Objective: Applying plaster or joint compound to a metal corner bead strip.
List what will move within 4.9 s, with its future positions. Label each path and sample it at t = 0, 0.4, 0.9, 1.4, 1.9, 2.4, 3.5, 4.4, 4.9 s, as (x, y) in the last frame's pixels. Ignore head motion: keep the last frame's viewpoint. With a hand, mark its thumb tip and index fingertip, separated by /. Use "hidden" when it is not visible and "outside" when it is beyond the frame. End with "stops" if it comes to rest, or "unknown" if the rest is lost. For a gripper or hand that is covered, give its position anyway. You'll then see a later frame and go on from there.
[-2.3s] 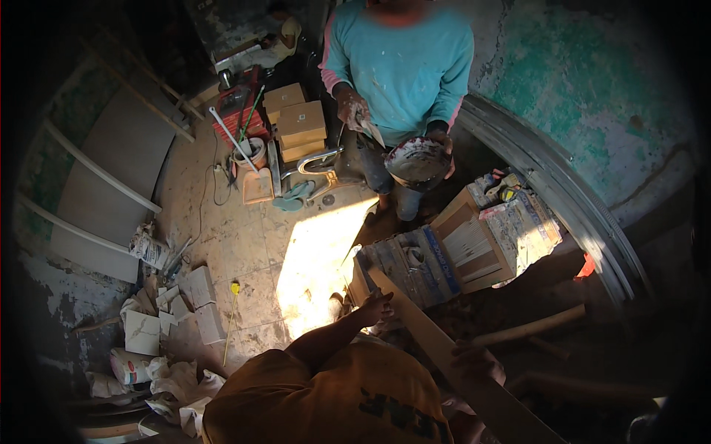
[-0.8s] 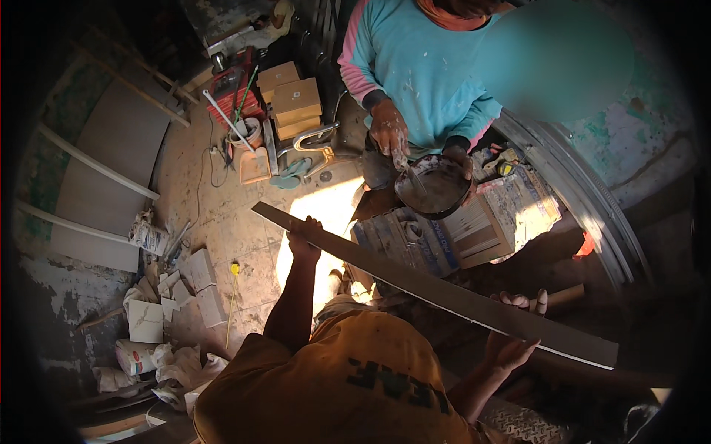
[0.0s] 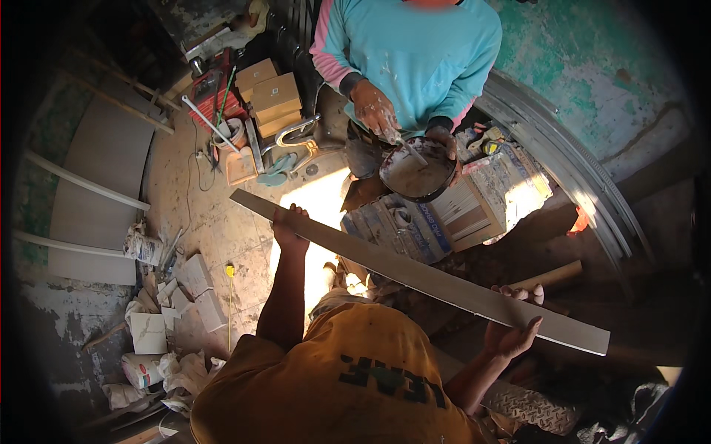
long narrow gray board strip: (400, 269) (398, 268) (393, 266) (376, 256) (376, 253) (379, 252) (387, 256) (411, 213) (407, 209)
left hand: (274, 209)/(292, 207) (277, 210)/(286, 209) (280, 215)/(288, 214) (283, 214)/(285, 215) (291, 214)/(288, 215) (293, 211)/(291, 212) (298, 210)/(300, 211) (316, 113)/(321, 114) (303, 107)/(310, 106)
right hand: (542, 320)/(539, 285) (541, 318)/(539, 289) (538, 307)/(536, 285) (539, 299)/(536, 276) (545, 298)/(539, 274) (548, 297)/(541, 274) (546, 303)/(541, 285) (549, 339)/(550, 319) (545, 330)/(544, 314)

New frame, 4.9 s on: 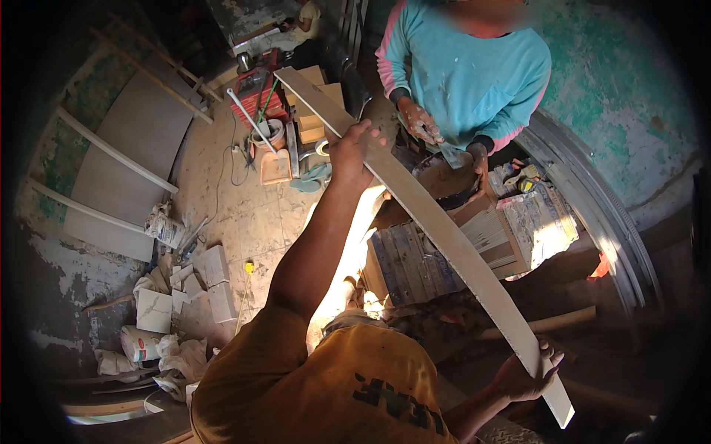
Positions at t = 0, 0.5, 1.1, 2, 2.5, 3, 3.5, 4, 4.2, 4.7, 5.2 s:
long narrow gray board strip: (450, 238) (453, 234) (430, 273) (422, 275) (419, 271) (380, 243) (346, 203) (368, 212) (385, 226) (394, 237) (399, 237)
left hand: (360, 123)/(366, 123) (366, 118)/(373, 118) (346, 188)/(347, 183) (327, 204)/(329, 200) (329, 201)/(330, 197) (307, 184)/(311, 182) (299, 155)/(311, 157) (333, 171)/(345, 176) (349, 178)/(363, 184) (353, 178)/(366, 183) (359, 174)/(375, 179)
right hand: (557, 368)/(558, 353) (559, 374)/(564, 354) (566, 375)/(568, 356) (571, 352)/(572, 332) (571, 360)/(573, 338) (536, 328)/(538, 310) (474, 315)/(492, 292) (497, 362)/(517, 331) (507, 382)/(532, 354) (493, 423)/(531, 388) (491, 430)/(525, 399)

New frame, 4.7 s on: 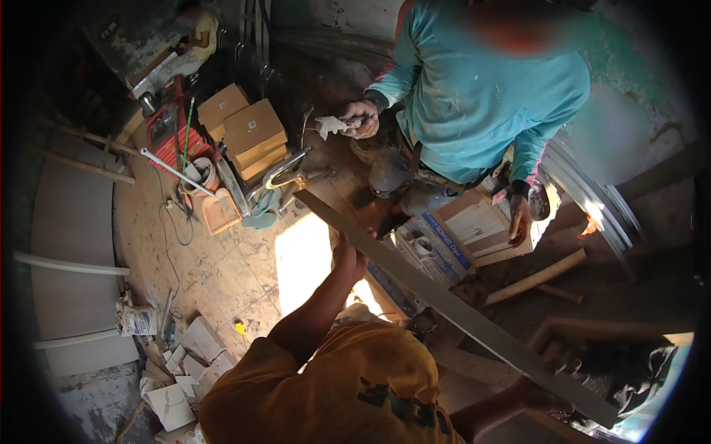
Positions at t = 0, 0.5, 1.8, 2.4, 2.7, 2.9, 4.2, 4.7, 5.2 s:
long narrow gray board strip: (435, 296) (441, 296) (432, 221) (447, 223) (449, 228) (449, 227) (449, 229) (449, 239) (430, 248)
left hand: (343, 227)/(359, 228) (351, 223)/(370, 222) (370, 194)/(391, 190) (385, 205)/(401, 197) (389, 212)/(401, 205) (388, 210)/(400, 204) (365, 204)/(390, 196) (357, 201)/(365, 174) (353, 202)/(371, 181)
right hand: (571, 407)/(583, 370) (569, 410)/(579, 377) (571, 417)/(591, 386) (567, 408)/(580, 383) (562, 423)/(582, 400) (562, 419)/(582, 394) (557, 415)/(579, 376) (559, 418)/(581, 372) (552, 419)/(576, 376)

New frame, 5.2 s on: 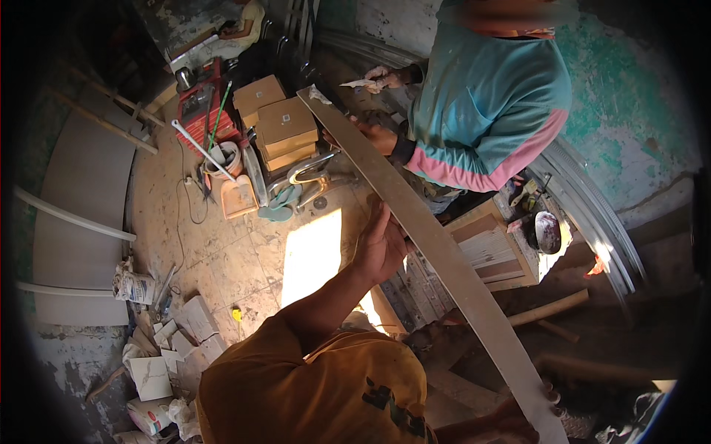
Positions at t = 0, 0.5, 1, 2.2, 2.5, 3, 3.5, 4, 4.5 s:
long narrow gray board strip: (447, 258) (440, 273) (428, 280) (427, 293) (425, 289) (422, 293) (440, 309) (440, 301) (438, 300)
left hand: (382, 202)/(401, 186) (350, 191)/(364, 178) (347, 195)/(360, 187) (345, 203)/(347, 200) (342, 201)/(347, 197) (343, 203)/(348, 200) (332, 195)/(352, 196) (340, 200)/(354, 195) (338, 199)/(356, 199)

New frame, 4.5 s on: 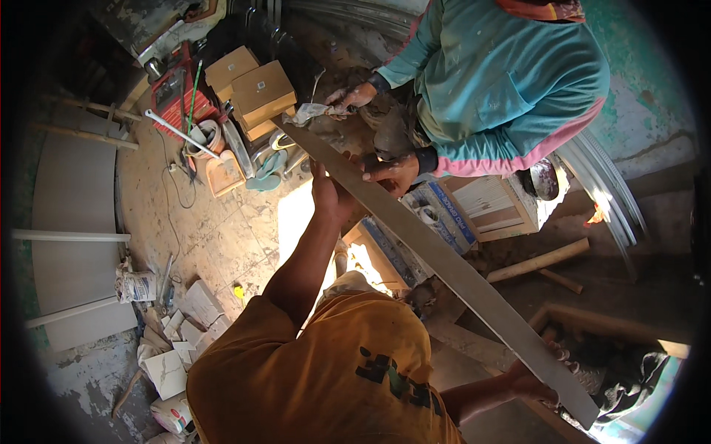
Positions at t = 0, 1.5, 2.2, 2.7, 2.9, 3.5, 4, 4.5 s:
long narrow gray board strip: (435, 252) (438, 252) (423, 252) (425, 249) (428, 247) (451, 260) stops
left hand: (320, 157)/(338, 154) (319, 153)/(344, 145) (317, 164)/(337, 157) (318, 164)/(330, 159) (322, 161)/(339, 157) (331, 148)/(354, 147) (329, 149)/(350, 147) (325, 153)/(345, 149)
right hand: (552, 408)/(569, 358) (549, 417)/(573, 373) (547, 408)/(567, 376) (542, 413)/(570, 366) (547, 408)/(574, 359) stops

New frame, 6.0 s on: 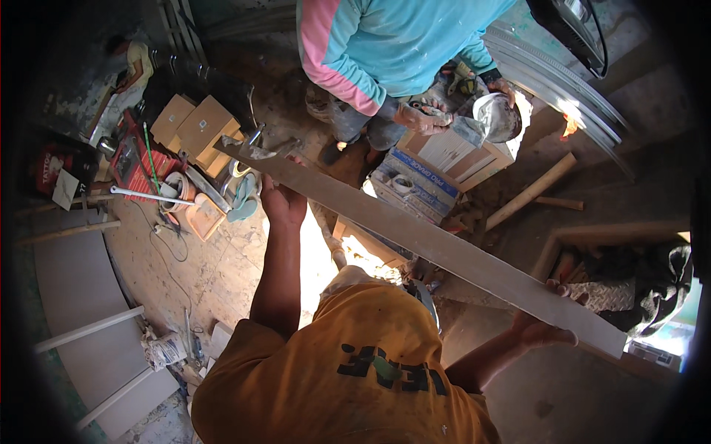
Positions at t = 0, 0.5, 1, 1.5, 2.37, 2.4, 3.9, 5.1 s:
long narrow gray board strip: (405, 229) (391, 217) (396, 211) (389, 209) (391, 222) (391, 223) (384, 224) (396, 239)
right hand: (571, 350)/(583, 293) (579, 341)/(586, 286) (582, 335)/(589, 278) (577, 346)/(589, 283) (575, 345)/(586, 289) (575, 345)/(585, 290) (549, 348)/(561, 277) outside

